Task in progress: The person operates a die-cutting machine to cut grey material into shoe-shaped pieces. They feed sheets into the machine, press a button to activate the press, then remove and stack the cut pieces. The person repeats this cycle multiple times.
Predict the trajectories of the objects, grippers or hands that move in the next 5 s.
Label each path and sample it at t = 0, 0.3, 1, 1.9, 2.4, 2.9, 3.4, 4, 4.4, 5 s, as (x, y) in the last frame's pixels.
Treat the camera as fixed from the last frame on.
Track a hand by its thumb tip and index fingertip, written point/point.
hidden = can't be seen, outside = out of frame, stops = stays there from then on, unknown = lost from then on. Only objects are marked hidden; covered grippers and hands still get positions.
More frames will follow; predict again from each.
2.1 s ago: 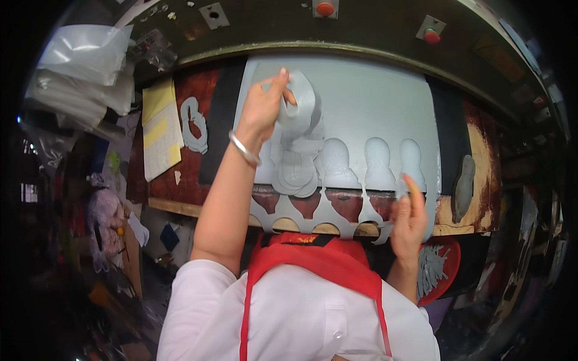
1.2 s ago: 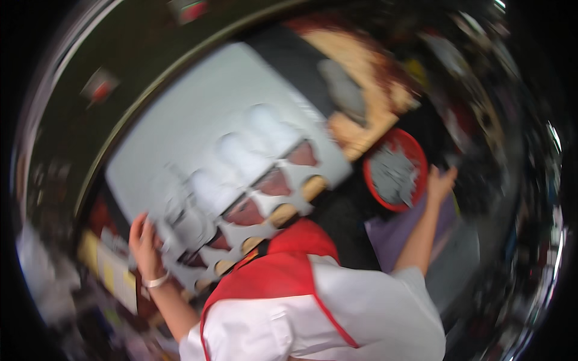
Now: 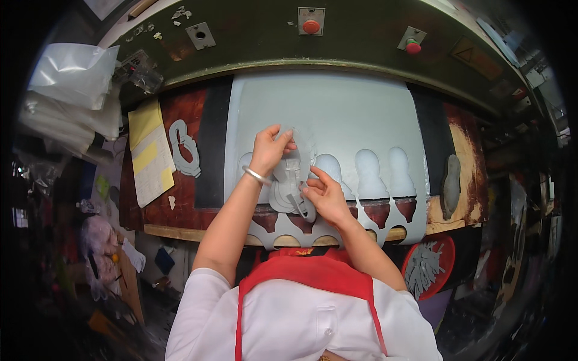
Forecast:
thick stack of grey shoe-shaped pieces: (289, 192) (289, 192) (293, 182) (304, 148) (314, 159) (309, 149) (315, 161) (314, 189) (332, 171) (364, 172)
single grey shoe-shaped piece: (298, 171) (298, 166) (299, 158) hidden hidden hidden hidden hidden hidden hidden
left hand: (292, 129)/(291, 136) (285, 125)/(286, 128) (295, 143)/(286, 128) (299, 153)/(288, 125) (305, 174)/(296, 134) (304, 148)/(291, 127) (304, 142)/(301, 129) (305, 136)/(284, 114) (345, 176)/(321, 165) (310, 170)/(308, 157)
right hand: (302, 189)/(309, 168) (315, 191)/(313, 177) (321, 163)/(328, 151) (306, 154)/(316, 145) (315, 170)/(332, 139) (305, 153)/(317, 141) (317, 146)/(319, 147) (339, 157)/(314, 167) (351, 167)/(346, 175) (404, 164)/(376, 166)

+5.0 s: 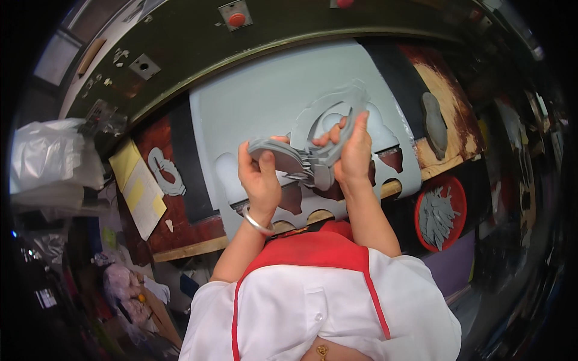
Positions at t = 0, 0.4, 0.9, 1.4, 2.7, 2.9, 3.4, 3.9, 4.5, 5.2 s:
thick stack of grey shoe-shaped pieces: (327, 135) (289, 196) (320, 173) (332, 153) (303, 151) (297, 135) (286, 160) (461, 208) (476, 273) (458, 166)
bunch of grey leaf-shaped offcuts: (278, 156) (255, 148) (258, 130) (243, 128) hidden hidden (262, 143) (349, 116) (476, 217) hidden
left hand: (268, 151)/(266, 140) (222, 133)/(239, 126) (221, 132)/(233, 119) (220, 112)/(228, 107) (290, 225)/(276, 219) (276, 216)/(264, 198) (280, 157)/(252, 126) (347, 113)/(345, 108) (461, 219)/(465, 216) (395, 174)/(407, 153)
right hand: (369, 114)/(341, 126) (316, 206)/(306, 197) (370, 155)/(345, 170) (345, 132)/(348, 134) (310, 100)/(305, 107) (295, 91)/(299, 96) (289, 117)/(280, 116) (465, 207)/(466, 197) (480, 274)/(488, 267) (472, 182)/(468, 155)

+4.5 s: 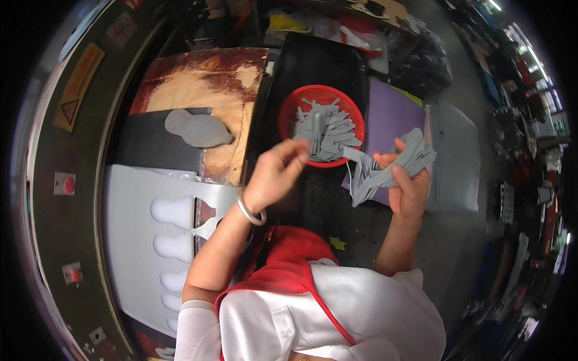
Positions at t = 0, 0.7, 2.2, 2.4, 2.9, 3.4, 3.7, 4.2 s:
thick stack of grey shoe-shaped pieces: (388, 169) (165, 251) (153, 334) (165, 348) outside outside outside outside
left hand: (304, 157)/(307, 146) (182, 279)/(161, 272) (152, 347)/(129, 339) (164, 353)/(142, 337) outside outside outside outside
right hand: (393, 166)/(396, 142) (175, 260)/(156, 234) (155, 339)/(144, 331) (183, 354)/(176, 352) outside outside/(177, 358) (187, 358)/(183, 352) (184, 341)/(163, 341)

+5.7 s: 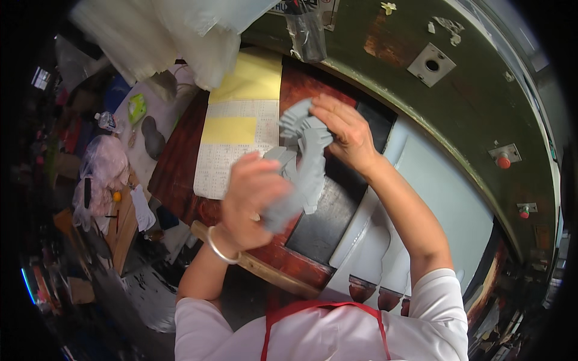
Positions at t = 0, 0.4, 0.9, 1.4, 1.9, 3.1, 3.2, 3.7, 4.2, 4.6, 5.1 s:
dark shoe-shaped cutting die: (470, 305) (470, 305) (470, 305) (470, 305) (470, 305) (470, 305) (470, 305) (476, 288) (434, 223) (417, 204) (426, 167)
large grey sheet with cutouts: (447, 203) (447, 203) (447, 203) (447, 203) (447, 203) (434, 250) (432, 247) (428, 235) (430, 224) (430, 224) (438, 197)
wooden sliding press table with cutting mat: (316, 292) (316, 292) (316, 292) (316, 292) (316, 292) (316, 292) (316, 292) (316, 292) (316, 292) (316, 292) (382, 241)
thick stack of grey shoe-shaped pieces: (303, 167) (301, 157) (310, 156) (307, 152) (313, 140) (314, 138) (314, 138) (314, 138) (314, 138) (314, 138) (347, 112)
left hand: (279, 201)/(284, 185) (297, 210)/(307, 193) (313, 127)/(306, 105) (285, 128)/(275, 116) (298, 162)/(286, 153) (324, 240)/(320, 235) (332, 227)/(326, 214) (359, 201)/(356, 187) (367, 208)/(364, 193) (369, 199)/(371, 184) (373, 184)/(363, 186)
right hand: (326, 135)/(314, 116) (334, 119)/(334, 98) (323, 130)/(333, 111) (326, 123)/(330, 108) (324, 165)/(335, 146) (437, 313)/(435, 312) (447, 310)/(451, 309) (460, 291)/(474, 287) (404, 239)/(430, 215) (400, 213)/(427, 196) (522, 223)/(524, 237)

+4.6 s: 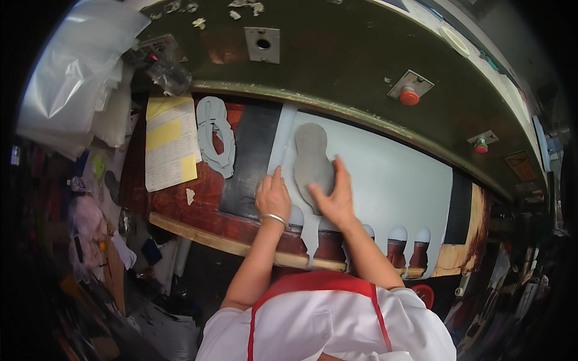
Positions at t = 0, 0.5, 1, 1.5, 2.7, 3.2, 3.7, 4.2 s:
dark shoe-shaped cutting die: (313, 167) (324, 134) (320, 139) (316, 144) (355, 145) (352, 146) (349, 146) (382, 171)
large grey sheet with cutouts: (366, 185) (366, 156) (357, 149) (363, 171) (370, 157) (363, 143) (367, 168) (358, 205)
wooden sliding press table with cutting mat: (316, 263) (326, 227) (326, 203) (321, 245) (320, 235) (324, 198) (316, 232) (310, 283)
thick stack of grey shoe-shaped pieces: (216, 136) (239, 113) (232, 116) (226, 119) (236, 111) (233, 112) (230, 113) (212, 138)
left hand: (282, 181)/(279, 167) (281, 166)/(273, 172) (278, 147)/(276, 151) (270, 194)/(264, 199) (276, 166)/(271, 170) (276, 137)/(273, 144) (269, 176)/(265, 179) (260, 233)/(254, 234)
right hand: (317, 184)/(342, 158) (482, 145)/(495, 160) (446, 187)/(454, 187) (386, 169)/(399, 154) (479, 133)/(496, 148) (412, 177)/(428, 168) (388, 182)/(401, 169) (373, 210)/(399, 179)

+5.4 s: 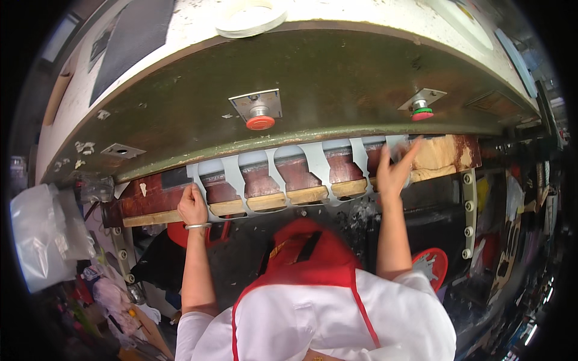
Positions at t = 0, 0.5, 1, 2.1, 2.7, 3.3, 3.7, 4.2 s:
dark shoe-shaped cutting die: hidden (310, 153) (326, 190) hidden hidden (329, 131) (360, 146) (380, 141)
large grey sheet with cutouts: (309, 153) (301, 173) (304, 213) (295, 158) (280, 117) (284, 156) (297, 168) (293, 163)
wooden sliding press table with cutting mat: (298, 196) (306, 231) (312, 285) (301, 204) (277, 157) (290, 232) (296, 251) (299, 245)
thick stack of grey shoe-shaped pieces: hidden (158, 184) (155, 212) hidden hidden (146, 166) stops
left hand: (194, 185)/(196, 189) (205, 217)/(206, 224) (226, 271)/(226, 277) (193, 188)/(194, 195) (184, 154)/(185, 155) (186, 214)/(196, 221) (194, 232)/(201, 240) (196, 225)/(200, 234)
right hand: (381, 148)/(407, 140) (376, 190)/(381, 183) (329, 225)/(352, 192) (387, 99)/(437, 102) (329, 140)/(334, 138) (322, 165)/(346, 136) (358, 187)/(387, 153) (384, 164)/(411, 139)

